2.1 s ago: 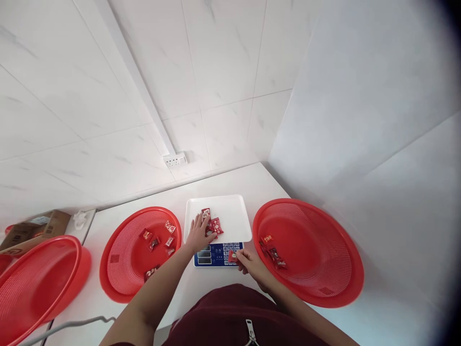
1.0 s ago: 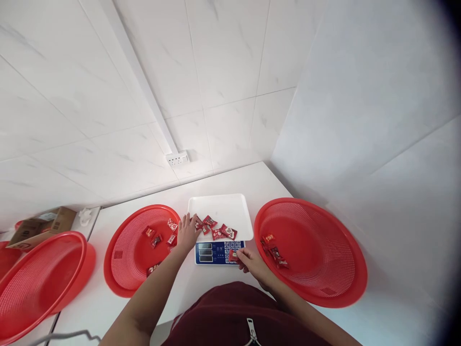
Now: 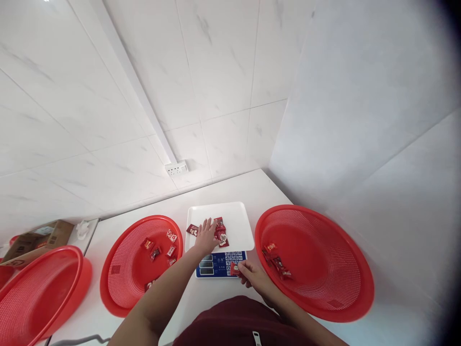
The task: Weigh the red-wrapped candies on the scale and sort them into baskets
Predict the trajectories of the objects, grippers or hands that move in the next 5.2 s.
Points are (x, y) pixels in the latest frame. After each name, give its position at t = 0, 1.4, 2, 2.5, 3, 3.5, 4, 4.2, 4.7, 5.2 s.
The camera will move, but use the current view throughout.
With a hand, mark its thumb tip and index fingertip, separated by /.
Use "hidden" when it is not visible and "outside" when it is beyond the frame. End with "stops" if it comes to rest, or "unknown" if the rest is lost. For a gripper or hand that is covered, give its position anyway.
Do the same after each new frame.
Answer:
small red candy: (235, 269) (236, 270) (236, 270) (236, 270) (239, 270) (238, 270) (238, 270) (240, 269) (238, 271) (272, 247)
bunch of red-wrapped candies: (218, 233) (217, 229) (216, 232) (217, 229) (225, 229) (225, 228) (222, 226) (214, 224) (216, 227) (212, 225)
left hand: (219, 241)/(217, 221) (227, 234)/(222, 222) (215, 251)/(218, 243) (206, 231)/(207, 223) (219, 242)/(219, 225) (219, 238)/(219, 225) (232, 241)/(233, 226) (226, 239)/(227, 226) (235, 245)/(238, 232) (219, 255)/(217, 241)
right hand: (236, 263)/(239, 272) (237, 265)/(239, 273) (238, 265)/(240, 273) (237, 265)/(241, 273) (240, 265)/(242, 273) (239, 264)/(241, 272) (238, 264)/(241, 272) (240, 264)/(242, 272) (237, 265)/(241, 272) (278, 243)/(272, 249)

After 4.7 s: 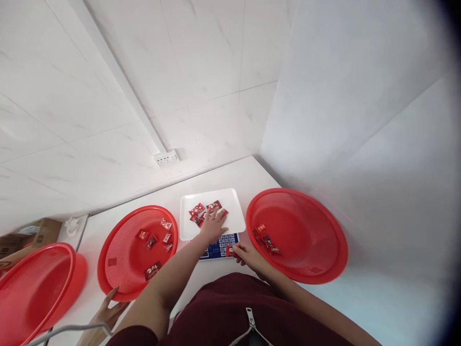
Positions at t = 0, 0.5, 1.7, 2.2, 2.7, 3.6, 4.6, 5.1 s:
small red candy: (230, 251) (260, 226) hidden hidden hidden hidden hidden hidden
bunch of red-wrapped candies: (208, 213) (204, 212) (204, 212) (207, 211) (212, 211) (210, 212) (164, 224) (129, 232)
red candy with white print: hidden hidden (195, 208) (197, 208) (195, 207) (118, 248) (118, 248) hidden
left hand: (226, 228)/(229, 216) (211, 239)/(209, 226) (182, 235)/(179, 222) (202, 222)/(202, 208) (196, 213)/(199, 206) (163, 244)/(157, 238) (162, 262)/(162, 252) (155, 244)/(155, 235)
right hand: (229, 245)/(232, 251) (265, 223)/(260, 229) (221, 260)/(219, 249) (221, 288)/(218, 278) (228, 288)/(223, 277) (201, 224)/(203, 210) (154, 211)/(158, 208) (239, 231)/(244, 221)

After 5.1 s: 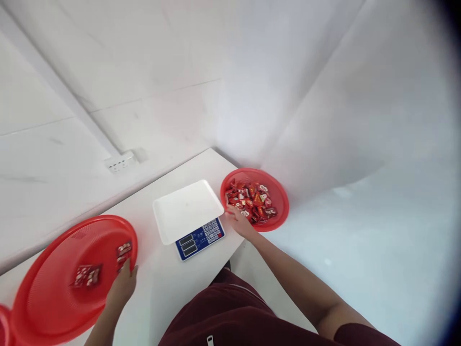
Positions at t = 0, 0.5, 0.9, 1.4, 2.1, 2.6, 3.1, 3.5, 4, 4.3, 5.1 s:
large red packet with gold emblem: hidden (262, 199) (263, 197) (261, 193) (259, 184) (260, 194) (210, 212) (191, 213) (196, 211) (196, 210) (202, 204)
left hand: (136, 266)/(131, 257) (164, 232)/(149, 222) (201, 222)/(191, 208) (207, 221)/(200, 210) (248, 199)/(244, 195) (243, 203)/(241, 203) (204, 214)/(203, 217) (188, 217)/(175, 212) (196, 220)/(187, 214) (198, 220)/(189, 214) (239, 216)/(235, 215)

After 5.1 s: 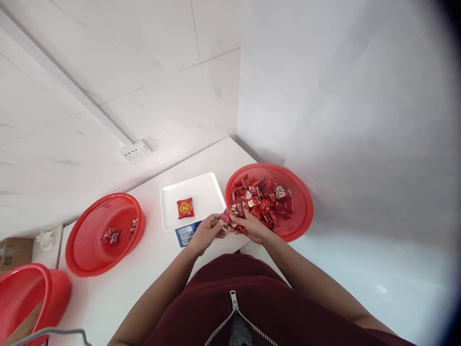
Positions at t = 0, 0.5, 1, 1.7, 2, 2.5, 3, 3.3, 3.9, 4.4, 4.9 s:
large red packet with gold emblem: (185, 208) (185, 208) (185, 208) (185, 208) (185, 208) (185, 208) (185, 208) (185, 208) (185, 208) (183, 196) (186, 199)
small pink and gold candy: (225, 219) (196, 198) stops
dark red candy with white print: (238, 211) (232, 218) (208, 213) (203, 204) (199, 204) (199, 204) (199, 204) (199, 204) (199, 204) (199, 204) (195, 209)
bright red candy with white spot: hidden (229, 232) (226, 241) (226, 236) (233, 233) (219, 234) (207, 218) (186, 216) (183, 217) (178, 212) hidden
left hand: (227, 222)/(227, 219) (215, 219)/(214, 213) (203, 210)/(206, 211) (206, 216)/(205, 205) (212, 220)/(210, 210) (219, 231)/(215, 233) (204, 218)/(202, 219) (186, 220)/(182, 211) (190, 220)/(187, 212) (201, 206)/(191, 195) (195, 212)/(191, 200)
right hand: (229, 217)/(228, 218) (226, 228)/(224, 225) (221, 237)/(220, 235) (224, 235)/(221, 230) (226, 235)/(225, 224) (217, 232)/(219, 233) (232, 219)/(232, 220) (266, 211)/(265, 205) (264, 221)/(268, 207) stops

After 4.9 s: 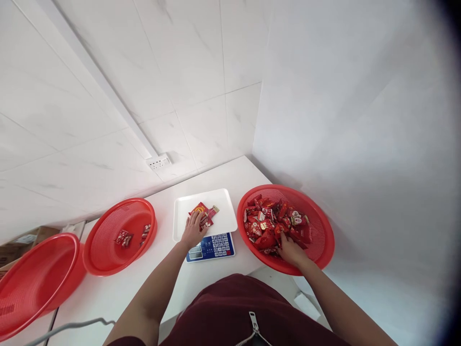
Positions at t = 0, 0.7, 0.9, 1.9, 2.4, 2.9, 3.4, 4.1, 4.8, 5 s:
bright red candy with white spot: hidden hidden hidden (189, 221) (189, 221) (189, 221) (189, 221) (187, 221) (185, 230) (174, 233)
red plastic basket: (120, 236) (120, 236) (120, 236) (111, 249) (17, 323) stops
red plastic basket: (37, 283) (37, 283) (37, 283) (37, 283) outside (80, 267) (130, 249) stops
left hand: (206, 226)/(204, 213) (196, 223)/(193, 213) (212, 220)/(203, 208) (138, 253)/(132, 249) (65, 277)/(48, 276) unknown
right hand: (278, 246)/(283, 231) (278, 246)/(282, 232) (278, 246)/(282, 232) (278, 246)/(282, 231) (279, 246)/(282, 236) (273, 251)/(276, 241) (238, 233)/(237, 224) (234, 232)/(231, 226) (212, 237)/(209, 229) (203, 232)/(200, 224)

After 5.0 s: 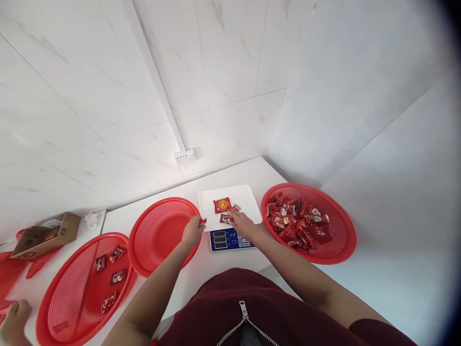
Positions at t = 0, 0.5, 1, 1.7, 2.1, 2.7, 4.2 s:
large red packet with gold emblem: (222, 205) (222, 205) (222, 205) (221, 205) (224, 209) (210, 232) (169, 224)
small pink and gold candy: (235, 209) (235, 209) (233, 212) (200, 222) (178, 229) stops
dark red candy with white print: (225, 219) (215, 222) (188, 222) stops
bright red candy with white spot: (203, 222) (181, 219) stops
left hand: (204, 225)/(204, 222) (215, 228)/(212, 223) unknown
right hand: (232, 222)/(228, 214) (220, 223)/(218, 223) (235, 217)/(231, 211) (223, 215)/(219, 205) (230, 214)/(226, 209) (218, 236)/(210, 233) (294, 228)/(296, 217)

